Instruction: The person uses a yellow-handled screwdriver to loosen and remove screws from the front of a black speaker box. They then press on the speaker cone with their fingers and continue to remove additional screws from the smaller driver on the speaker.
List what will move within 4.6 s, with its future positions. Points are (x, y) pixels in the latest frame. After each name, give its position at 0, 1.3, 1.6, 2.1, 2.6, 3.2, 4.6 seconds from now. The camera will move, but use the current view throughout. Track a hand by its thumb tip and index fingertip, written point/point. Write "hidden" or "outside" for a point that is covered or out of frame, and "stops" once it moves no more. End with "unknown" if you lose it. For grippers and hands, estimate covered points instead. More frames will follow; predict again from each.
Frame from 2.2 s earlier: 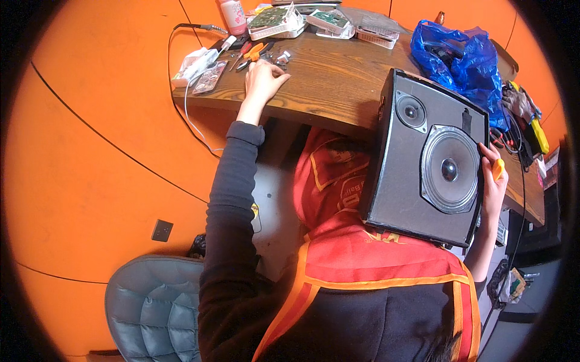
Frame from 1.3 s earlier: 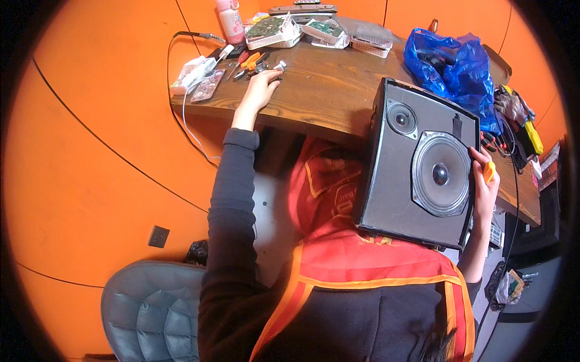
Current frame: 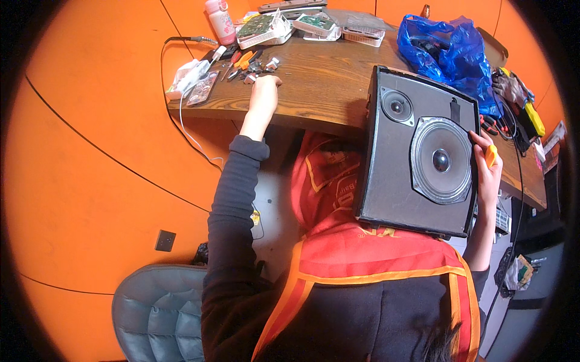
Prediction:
yellow-handled screwdriver: (490, 157) (491, 156) (491, 155) (491, 155) (491, 156) (490, 156) (479, 78)
left hand: (277, 83)/(279, 81) (253, 67)/(255, 80) (277, 82)/(264, 88) (237, 67)/(242, 74) (268, 74)/(265, 75) (268, 73)/(265, 73) (390, 126)/(387, 122)
right hand: (477, 145)/(471, 135) (477, 145)/(471, 134) (477, 145)/(471, 134) (477, 145)/(471, 134) (477, 146)/(470, 136) (476, 145)/(470, 133) (462, 73)/(476, 53)

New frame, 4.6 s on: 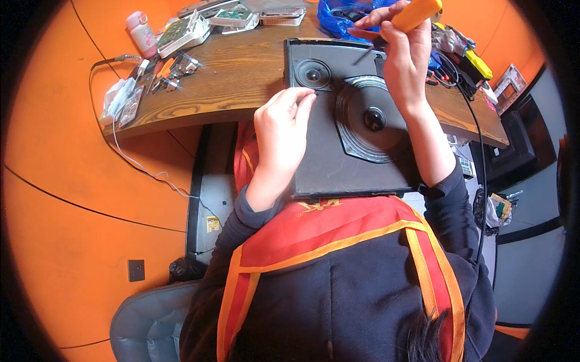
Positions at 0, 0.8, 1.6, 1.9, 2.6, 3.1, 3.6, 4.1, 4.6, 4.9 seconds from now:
yellow-handled screwdriver: (399, 24) (322, 82) (316, 77) (316, 76) (371, 24) (379, 44) (376, 49) (377, 50) (373, 49) (369, 48)
right hand: (378, 24)/(391, 1) (316, 91)/(330, 78) (311, 87)/(332, 76) (312, 87)/(332, 77) outside (382, 38)/(420, 7) (378, 47)/(419, 16) (379, 47)/(420, 18) (374, 40)/(423, 17) (369, 48)/(414, 11)

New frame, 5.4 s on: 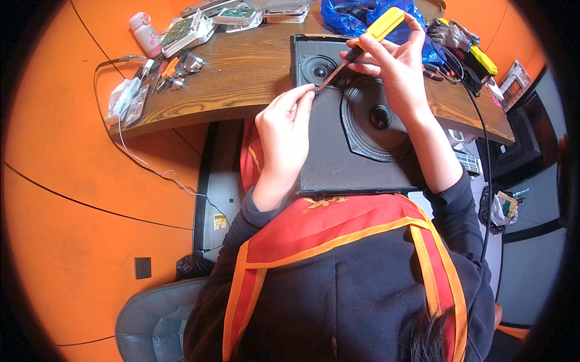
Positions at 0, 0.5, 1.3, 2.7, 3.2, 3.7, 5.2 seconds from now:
yellow-handled screwdriver: (366, 43) (343, 10) (344, 2) (374, 60) (400, 59) (408, 78) (399, 83)
small black screw: (316, 90) (309, 54) hidden (321, 96) stops
left hand: (310, 95)/(308, 88) (314, 97)/(312, 85) (316, 99)/(314, 86) stops
right hand: (367, 36)/(395, 15) outside (339, 5)/outside (354, 58)/(348, 56) (415, 52)/(399, 33) (404, 86)/(462, 44) (385, 83)/(462, 51)

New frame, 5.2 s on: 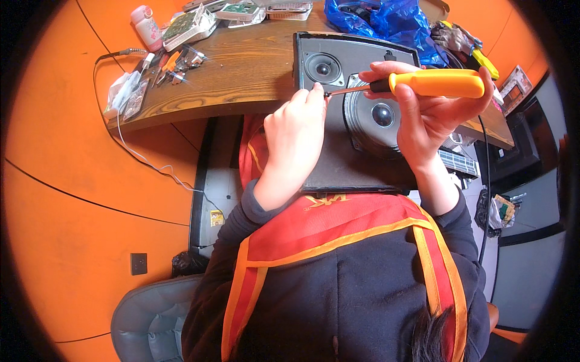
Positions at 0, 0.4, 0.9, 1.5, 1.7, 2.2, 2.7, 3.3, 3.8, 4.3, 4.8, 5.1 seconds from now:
yellow-handled screwdriver: (405, 84) (405, 83) (405, 84) (406, 85) (405, 85) (406, 89) (413, 40) (353, 12) (349, 16) (356, 17) (372, 10) (365, 7)
small black screw: (326, 94) (326, 95) (326, 98) (327, 96) (327, 95) (327, 96) (330, 57) (309, 53) (305, 69) (305, 66) (299, 46) (295, 45)
right hand: (391, 84)/(468, 56) (399, 84)/(442, 52) (394, 83)/(469, 55) (398, 87)/(460, 55) (403, 89)/(454, 55) (393, 95)/(459, 63) (399, 42)/(454, 2) (340, 21)/outside (337, 25)/outside (345, 19)/outside (378, 1)/outside outside

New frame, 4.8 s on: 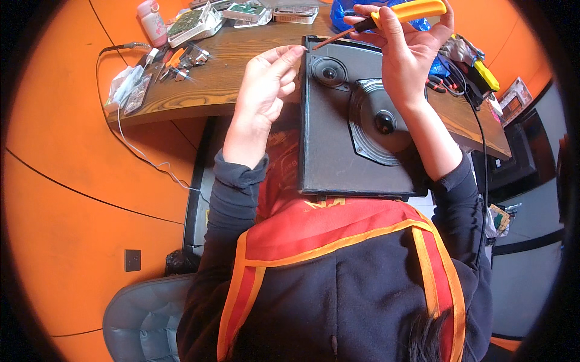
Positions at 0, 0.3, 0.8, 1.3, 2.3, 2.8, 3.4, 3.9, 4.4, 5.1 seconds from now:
yellow-handled screwdriver: (381, 19) (375, 16) (374, 16) (344, 17) (326, 24) (325, 20) (326, 14) (338, 14) (330, 10) (336, 16)
left hand: (300, 48)/(302, 52) (290, 45)/(292, 56) (295, 46)/(297, 55) (307, 42)/(308, 41) (307, 53)/(305, 48) (308, 53)/(305, 45) (317, 89)/(315, 84) (317, 94)/(315, 86) stops
right hand: (388, 10)/outside (388, 6)/outside (383, 8)/outside outside (326, 9)/outside (330, 17)/outside (330, 21)/outside (336, 21)/outside (337, 20)/outside (336, 27)/outside

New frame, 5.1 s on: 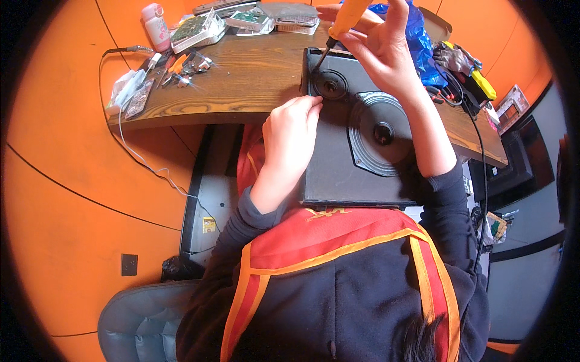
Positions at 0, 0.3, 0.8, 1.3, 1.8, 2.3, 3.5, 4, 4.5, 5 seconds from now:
yellow-handled screwdriver: (339, 29) (341, 28) (344, 30) (339, 28) (347, 28) (335, 30) (338, 28) (345, 27) (334, 28) (454, 282)

